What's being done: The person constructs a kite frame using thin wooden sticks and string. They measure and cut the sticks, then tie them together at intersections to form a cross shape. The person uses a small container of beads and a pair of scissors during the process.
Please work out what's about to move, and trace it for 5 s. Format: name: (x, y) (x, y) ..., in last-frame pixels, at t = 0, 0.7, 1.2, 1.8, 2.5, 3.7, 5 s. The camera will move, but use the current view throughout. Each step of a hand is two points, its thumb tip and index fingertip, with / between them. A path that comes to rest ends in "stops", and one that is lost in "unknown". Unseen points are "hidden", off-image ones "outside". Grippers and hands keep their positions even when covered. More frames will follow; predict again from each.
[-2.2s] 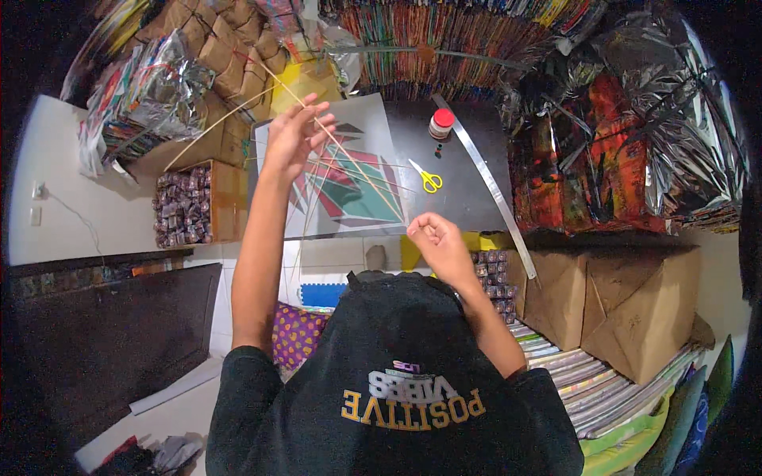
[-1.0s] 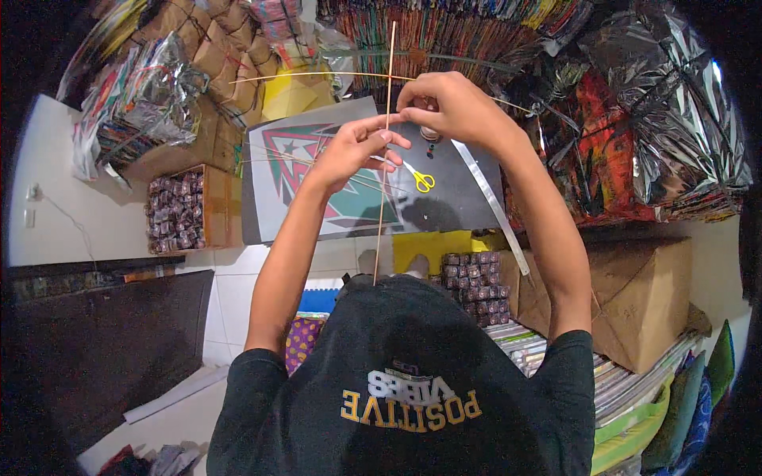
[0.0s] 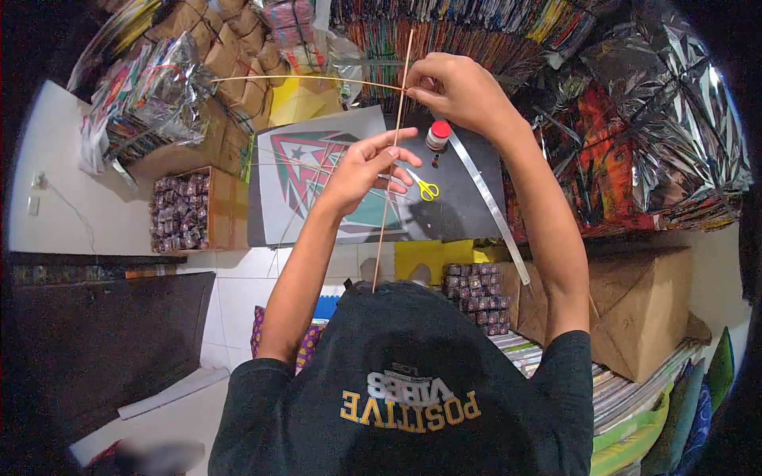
cross-shaped wooden stick kite frame: (404, 89) (403, 87) (402, 85) (369, 86) (367, 103) (390, 135) (392, 134)
right hand: (414, 93)/(418, 86) (414, 102)/(416, 92) (410, 107)/(410, 97) (427, 117)/(428, 104) (410, 143)/(413, 136) (399, 155)/(397, 157) (402, 151)/(401, 157)

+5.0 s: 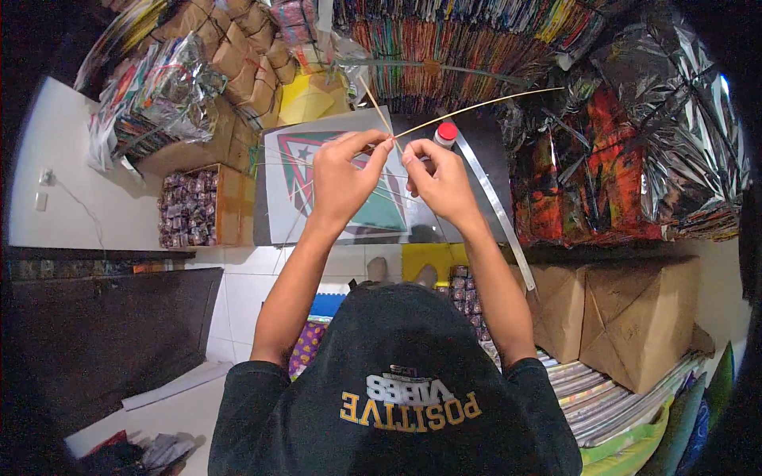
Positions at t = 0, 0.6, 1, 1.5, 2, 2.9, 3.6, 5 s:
cross-shaped wooden stick kite frame: (394, 138) (394, 141) (400, 136) (399, 139) (402, 129) (412, 126) (406, 124) (411, 115)
left hand: (389, 145)/(385, 136) (386, 145)/(386, 141) (381, 150)/(376, 140) (397, 151)/(399, 145) (399, 144)/(404, 139) (412, 152)/(414, 136) (407, 149)/(408, 132) (410, 143)/(411, 125)
right hand: (404, 156)/(404, 161) (402, 158)/(401, 163) (406, 155)/(406, 158) (406, 159)/(405, 157) (421, 160)/(420, 149) (429, 160)/(431, 145) (423, 161)/(426, 151) (416, 145)/(418, 129)

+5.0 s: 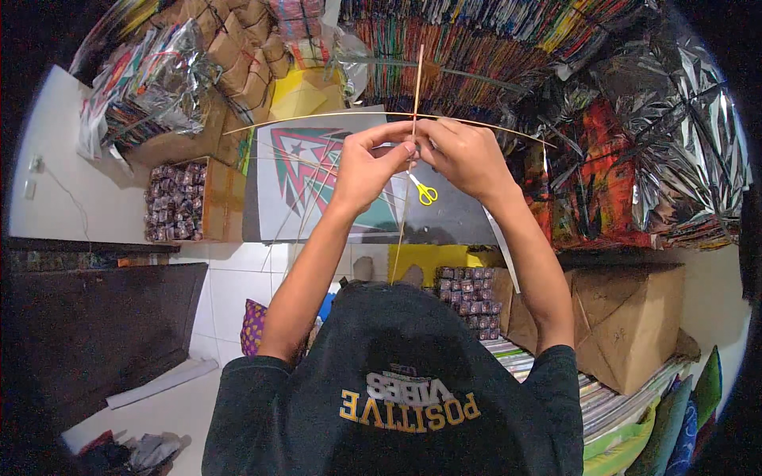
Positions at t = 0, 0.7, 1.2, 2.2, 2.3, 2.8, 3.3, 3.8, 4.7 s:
cross-shaped wooden stick kite frame: (416, 115) (337, 127) (323, 141) (261, 158) (259, 160) (249, 172) (241, 179) (251, 196) (253, 184)
left hand: (412, 144)/(413, 126) (345, 155)/(343, 137) (333, 171)/(326, 158) (398, 140)/(410, 114) (396, 136)/(411, 115) (363, 140)/(381, 120) (358, 147)/(374, 128) (406, 172)/(403, 139) (414, 162)/(416, 155)
right hand: (419, 146)/(422, 130) (462, 149)/(465, 138) (473, 149)/(478, 139) (434, 148)/(433, 135) (432, 145)/(432, 132) (443, 133)/(450, 121) (437, 143)/(441, 132) (426, 154)/(432, 140) (435, 167)/(438, 154)

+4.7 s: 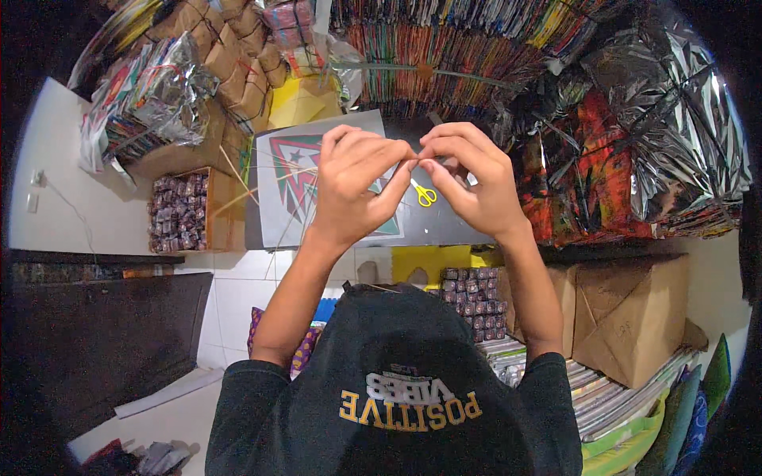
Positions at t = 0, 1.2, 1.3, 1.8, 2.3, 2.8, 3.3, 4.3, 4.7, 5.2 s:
cross-shaped wooden stick kite frame: (250, 192) (267, 214) (260, 233) (272, 242) (270, 255) (280, 230) (277, 246) (275, 251) (273, 256) (278, 247)
left hand: (407, 163)/(407, 157) (409, 183)/(406, 175) (409, 188)/(407, 179) (405, 177)/(404, 170) (410, 190)/(406, 183) (409, 184)/(405, 175) (407, 182)/(402, 176) (403, 197)/(399, 186) (403, 199)/(402, 188) (410, 209)/(409, 199)
right hand: (427, 167)/(430, 154) (427, 179)/(426, 165) (429, 175)/(428, 160) (429, 185)/(427, 168) (432, 183)/(430, 163) (433, 188)/(430, 169) (427, 197)/(428, 177) (419, 199)/(414, 192) (422, 198)/(417, 191) (430, 201)/(423, 204)

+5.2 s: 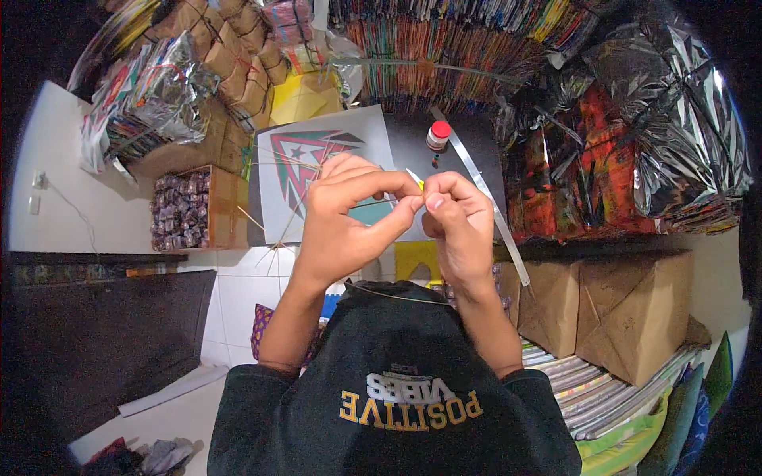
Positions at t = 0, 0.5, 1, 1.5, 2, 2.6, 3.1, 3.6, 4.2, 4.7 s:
cross-shaped wooden stick kite frame: (277, 243) (278, 245) (283, 235) (287, 228) (277, 236) (294, 242) (307, 244) (332, 253) (344, 261) (360, 250)
left hand: (410, 203)/(408, 193) (408, 208)/(418, 188) (405, 193)/(410, 179) (397, 184)/(399, 171) (403, 188)/(408, 177) (410, 200)/(419, 176) (410, 209)/(414, 190) (407, 204)/(409, 187) (384, 186)/(385, 177) (313, 141)/(318, 135)
right hand: (429, 195)/(423, 198) (427, 195)/(421, 200) (431, 193)/(425, 198) (429, 183)/(425, 184) (424, 184)/(415, 181) (429, 185)/(416, 183) (427, 195)/(418, 199) (436, 193)/(429, 196) (446, 186)/(442, 183) (491, 174)/(487, 160)

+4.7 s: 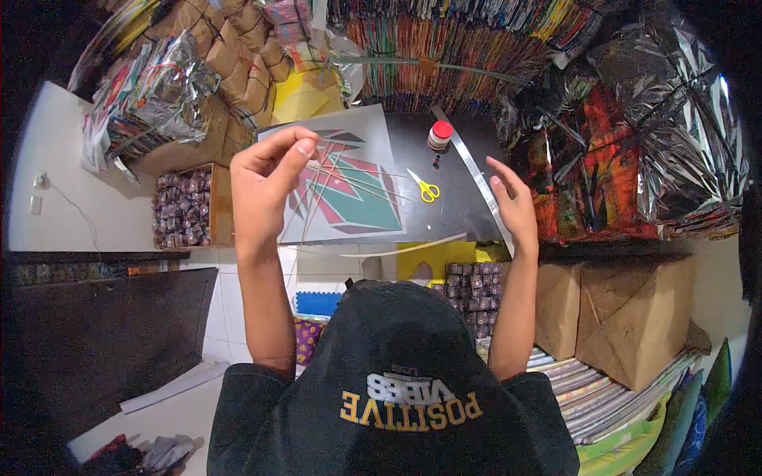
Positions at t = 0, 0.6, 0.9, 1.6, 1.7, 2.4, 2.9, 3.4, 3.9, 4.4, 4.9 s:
cross-shaped wooden stick kite frame: (357, 256) (363, 255) (367, 258) (327, 238) (331, 236) (346, 188) (382, 194) (389, 200) (391, 200) (394, 202) (394, 189)
left hand: (309, 145)/(314, 139) (274, 126)/(280, 119) (277, 133)/(281, 126) (344, 244)/(348, 237) (343, 238)/(345, 234) (356, 185)/(358, 182) (380, 200)/(383, 193) (379, 198)/(391, 194) (379, 194)/(392, 194) (362, 189)/(355, 174) (437, 299)/(446, 289)
right hand: (492, 176)/(489, 162) (464, 213)/(453, 208) (474, 208)/(467, 204) (518, 187)/(512, 180) (521, 183)/(514, 176) (483, 171)/(483, 170) (409, 196)/(412, 191) (400, 200)/(404, 194) (408, 190)/(413, 183) (434, 153)/(433, 150) (434, 148)/(433, 147)

